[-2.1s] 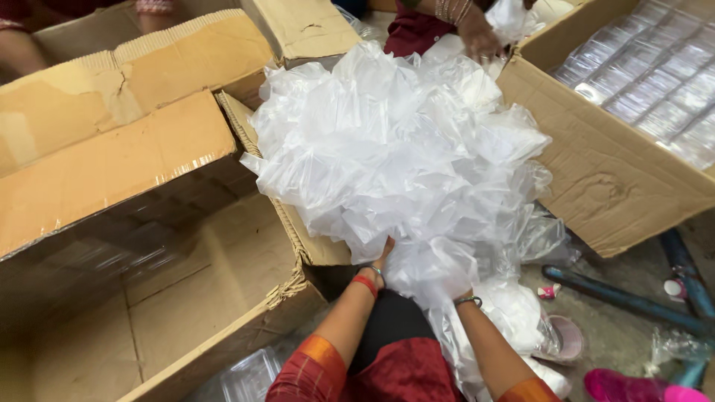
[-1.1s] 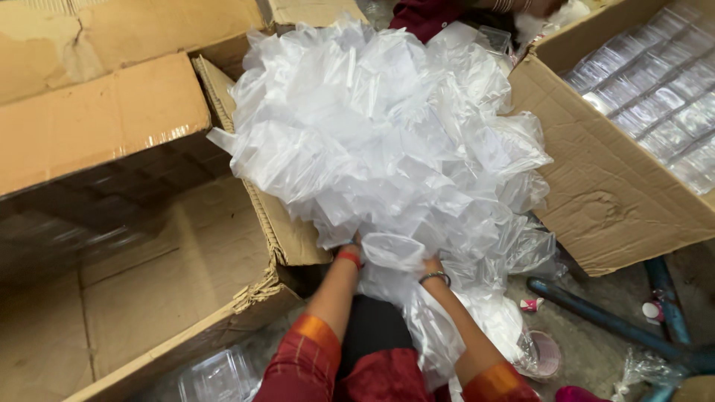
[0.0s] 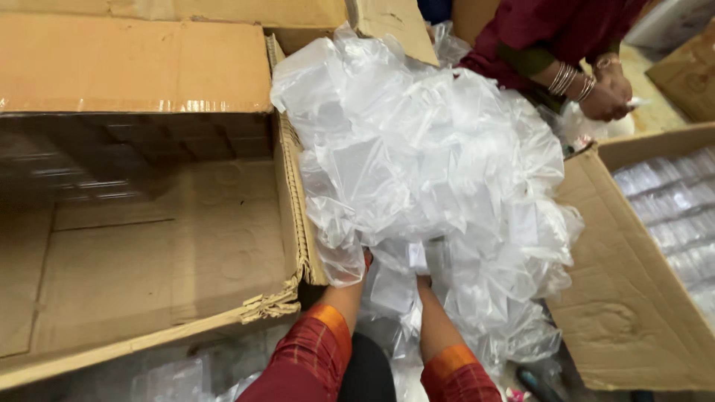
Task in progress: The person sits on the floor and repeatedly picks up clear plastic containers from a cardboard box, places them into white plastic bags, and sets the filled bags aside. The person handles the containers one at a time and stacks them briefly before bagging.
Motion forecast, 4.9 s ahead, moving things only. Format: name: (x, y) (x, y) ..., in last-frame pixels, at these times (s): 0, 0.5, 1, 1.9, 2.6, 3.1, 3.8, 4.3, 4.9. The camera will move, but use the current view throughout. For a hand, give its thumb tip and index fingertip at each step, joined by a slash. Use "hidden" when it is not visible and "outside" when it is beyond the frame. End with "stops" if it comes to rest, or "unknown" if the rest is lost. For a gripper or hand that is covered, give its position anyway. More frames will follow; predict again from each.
pile of bagged containers: (425, 179) (434, 197) (435, 202) (430, 200) (383, 321) stops
bunch of white plastic bags: (404, 329) (407, 340) outside (396, 339) (422, 399) (415, 380) (416, 386) outside outside
left hand: (353, 211)/(328, 207) (389, 279)/(374, 265) (372, 315)/(370, 273) (397, 229)/(383, 228) (338, 392)/(337, 352) outside outside outside outside
right hand: (386, 253)/(398, 259) (389, 271)/(401, 278) (390, 322)/(415, 311) (360, 264)/(397, 236) (386, 293)/(409, 272) (377, 312)/(374, 305) (374, 327)/(403, 319) outside/(300, 383) outside/(249, 394)

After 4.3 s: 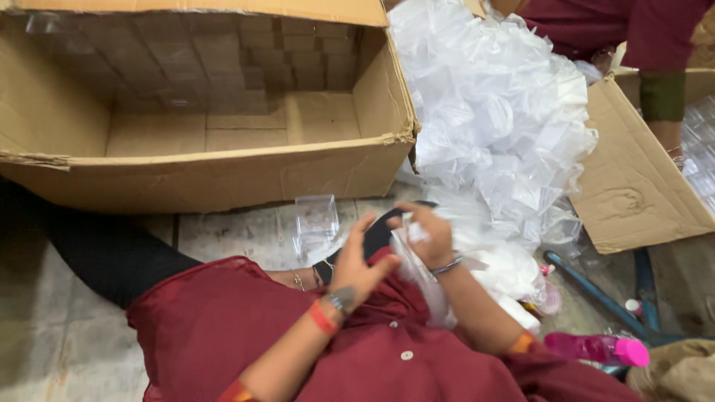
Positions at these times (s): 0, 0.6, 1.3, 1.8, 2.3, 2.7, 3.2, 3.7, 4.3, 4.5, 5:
bunch of white plastic bags: (422, 274) (386, 285) (371, 283) (362, 260) (360, 276) (367, 286) (488, 261) (427, 253) (357, 279) stops
clear plastic container: (316, 218) (316, 218) (316, 218) (316, 218) (317, 225) (309, 247) (465, 199) hidden hidden hidden hidden
thin translucent plastic bag: hidden (366, 252) (352, 245) (321, 215) (325, 229) (308, 252) (467, 201) hidden hidden hidden hidden
left hand: (389, 256)/(366, 221) (364, 256)/(361, 242) (336, 234)/(338, 235) (299, 210)/(293, 203) (289, 224)/(290, 209) (271, 219)/(273, 218) (308, 208)/(288, 203) (300, 226)/(276, 221) (318, 241)/(313, 235) (304, 240)/(299, 232) (296, 233)/(297, 236)
right hand: (403, 216)/(409, 202) (371, 215)/(370, 217) (362, 225)/(354, 231) (337, 195)/(338, 189) (336, 208)/(329, 201) (329, 237)/(324, 237) (470, 213)/(477, 206) (404, 185)/(404, 177) (335, 207)/(327, 215) (325, 217)/(320, 215) (321, 220)/(315, 224)

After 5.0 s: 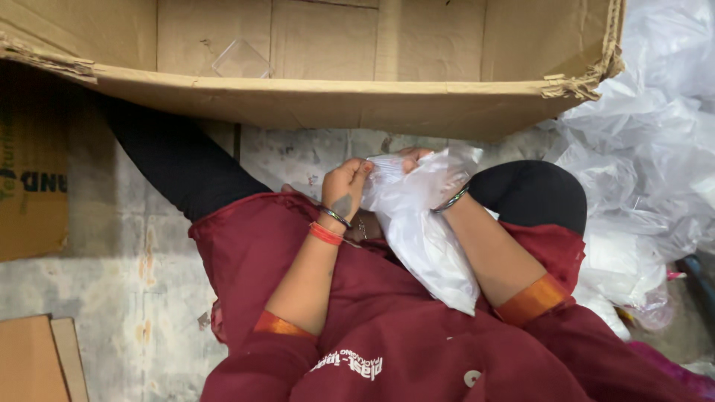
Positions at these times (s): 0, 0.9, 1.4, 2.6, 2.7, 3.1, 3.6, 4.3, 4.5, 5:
bunch of white plastic bags: (430, 246) (420, 248) (436, 245) (424, 245) (438, 253) (579, 238) (483, 182) (410, 205) (408, 205) (420, 230)
clear plastic container: (385, 170) (385, 170) hidden (370, 187) (370, 193) (602, 113) hidden hidden hidden hidden
thin translucent plastic bag: (419, 181) (423, 190) (377, 169) (366, 178) (366, 186) (597, 113) hidden hidden hidden hidden
thin translucent plastic bag: hidden hidden hidden hidden hidden hidden hidden (396, 176) (395, 175) (370, 177)
left hand: (368, 164)/(369, 166) (381, 167)/(379, 169) (339, 148)/(344, 153) (334, 135)/(337, 130) (331, 137)/(336, 138) (348, 140)/(331, 126) (362, 152)/(357, 127) (378, 161)/(376, 164) (380, 162)/(377, 165) (338, 136)/(341, 134)
right hand: (401, 159)/(392, 160) (390, 165)/(381, 160) (404, 167)/(394, 170) (391, 159)/(403, 179) (394, 172)/(402, 193) (638, 118)/(622, 122) (527, 105)/(544, 98) (403, 153)/(405, 153) (401, 153)/(403, 152) (394, 176)/(393, 176)

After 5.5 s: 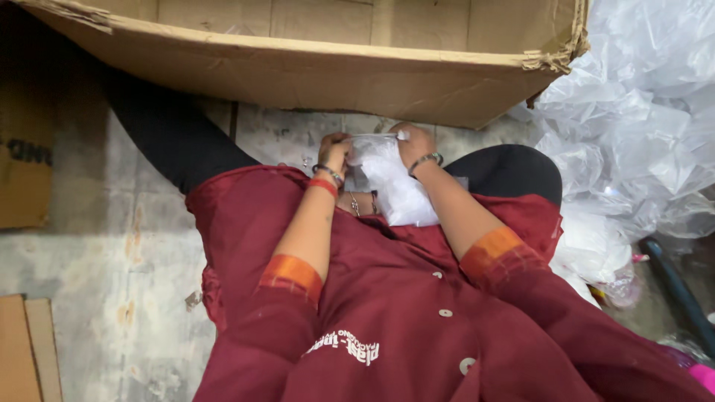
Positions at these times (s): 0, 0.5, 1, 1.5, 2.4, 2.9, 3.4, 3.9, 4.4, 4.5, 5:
bunch of white plastic bags: (402, 195) (401, 202) (421, 237) (492, 236) hidden hidden (371, 243) (384, 219) (392, 221) (390, 222) (389, 230)
clear plastic container: (366, 160) (373, 160) (355, 158) (486, 115) hidden hidden hidden hidden hidden hidden hidden
thin translucent plastic bag: (372, 151) (373, 160) (358, 158) (491, 115) hidden hidden hidden hidden hidden hidden hidden
large open cardboard box: (318, 47) (318, 47) (318, 47) (318, 47) (318, 47) (318, 47) (323, 7) outside outside stops
left hand: (355, 134)/(351, 116) (347, 129)/(348, 117) (314, 125)/(321, 129) (362, 179)/(361, 136) unknown
right hand: (392, 125)/(384, 117) (386, 149)/(377, 135) (403, 182)/(399, 169) (527, 150)/(488, 132) (390, 159)/(398, 141) (375, 168)/(381, 154) (335, 206)/(338, 190) (344, 166)/(343, 156) (350, 165)/(349, 155) (350, 168)/(347, 157) (343, 176)/(341, 162)

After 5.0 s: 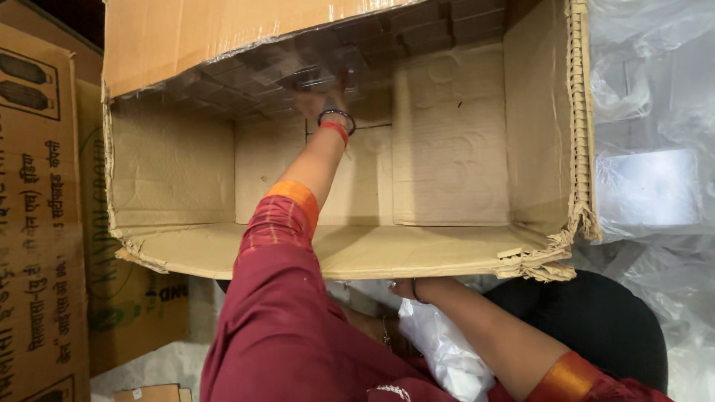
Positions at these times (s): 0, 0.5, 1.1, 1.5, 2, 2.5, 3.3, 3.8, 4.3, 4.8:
bunch of white plastic bags: (445, 348) (443, 347) (442, 360) (510, 392) outside (532, 365) (479, 381) (474, 388) (474, 392) (486, 395)
clear plastic container: hidden hidden (289, 160) (382, 303) (410, 305) (461, 228) (407, 260) (396, 287) (396, 291) (395, 302)
clear plastic lid: hidden hidden (268, 119) (337, 302) (274, 337) (321, 238) (336, 297) (369, 292) (380, 296) (377, 305)
left hand: (364, 70)/(331, 82) (335, 88)/(257, 74) (295, 202)/(291, 195) (371, 368)/(362, 356) outside/(237, 343) (352, 258)/(306, 248) (366, 345)/(310, 264) (408, 345)/(341, 261) (411, 344)/(367, 268) (408, 364)/(378, 285)
right hand: (391, 288)/(391, 269) (389, 285)/(388, 264) (361, 305)/(358, 289) (418, 328)/(350, 254) (432, 397)/(362, 269) (485, 303)/(413, 202) (456, 334)/(386, 223) (450, 352)/(384, 238) (443, 360)/(381, 242) (446, 362)/(383, 249)

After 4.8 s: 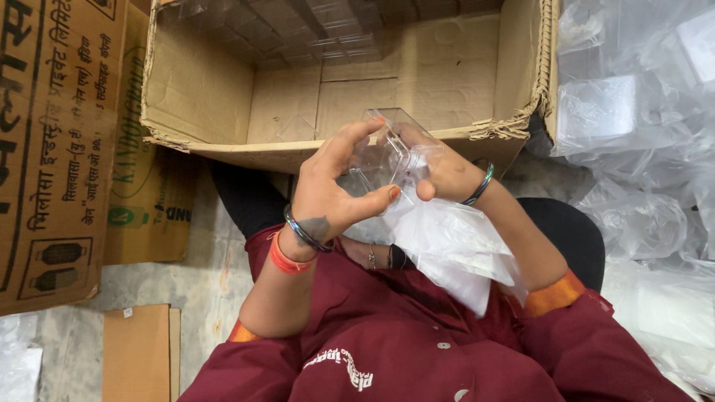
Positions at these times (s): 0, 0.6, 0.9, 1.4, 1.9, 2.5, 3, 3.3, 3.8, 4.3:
bunch of white plastic bags: (452, 246) (456, 248) (446, 247) (446, 248) (482, 247) (457, 239) (449, 236) (430, 235) (432, 243) (442, 255)
clear plastic container: (389, 154) (391, 154) (392, 152) (355, 176) (398, 210) (407, 208) (389, 211) (385, 210) (380, 215) (381, 215)
clear plastic lid: (374, 156) (378, 156) (378, 155) (349, 160) hidden hidden hidden hidden hidden hidden
stack of clear plastic containers: hidden hidden hidden hidden hidden (332, 15) (332, 15) (332, 15) (337, 20) (394, 8)
left hand: (394, 192)/(378, 122) (402, 189)/(383, 124) (398, 188)/(374, 120) (355, 197)/(321, 158) (402, 224)/(398, 188) (412, 225)/(400, 188) (330, 27)/(320, 15) (365, 41)/(327, 45) (381, 44)/(340, 41) (407, 83)/(358, 27)
right hand: (424, 196)/(382, 139) (421, 198)/(383, 137) (413, 188)/(383, 144) (400, 185)/(373, 163) (410, 206)/(410, 199) (405, 206)/(411, 198) (400, 209)/(406, 193) (402, 216)/(403, 195) (397, 229)/(402, 209) (396, 221)/(399, 198)

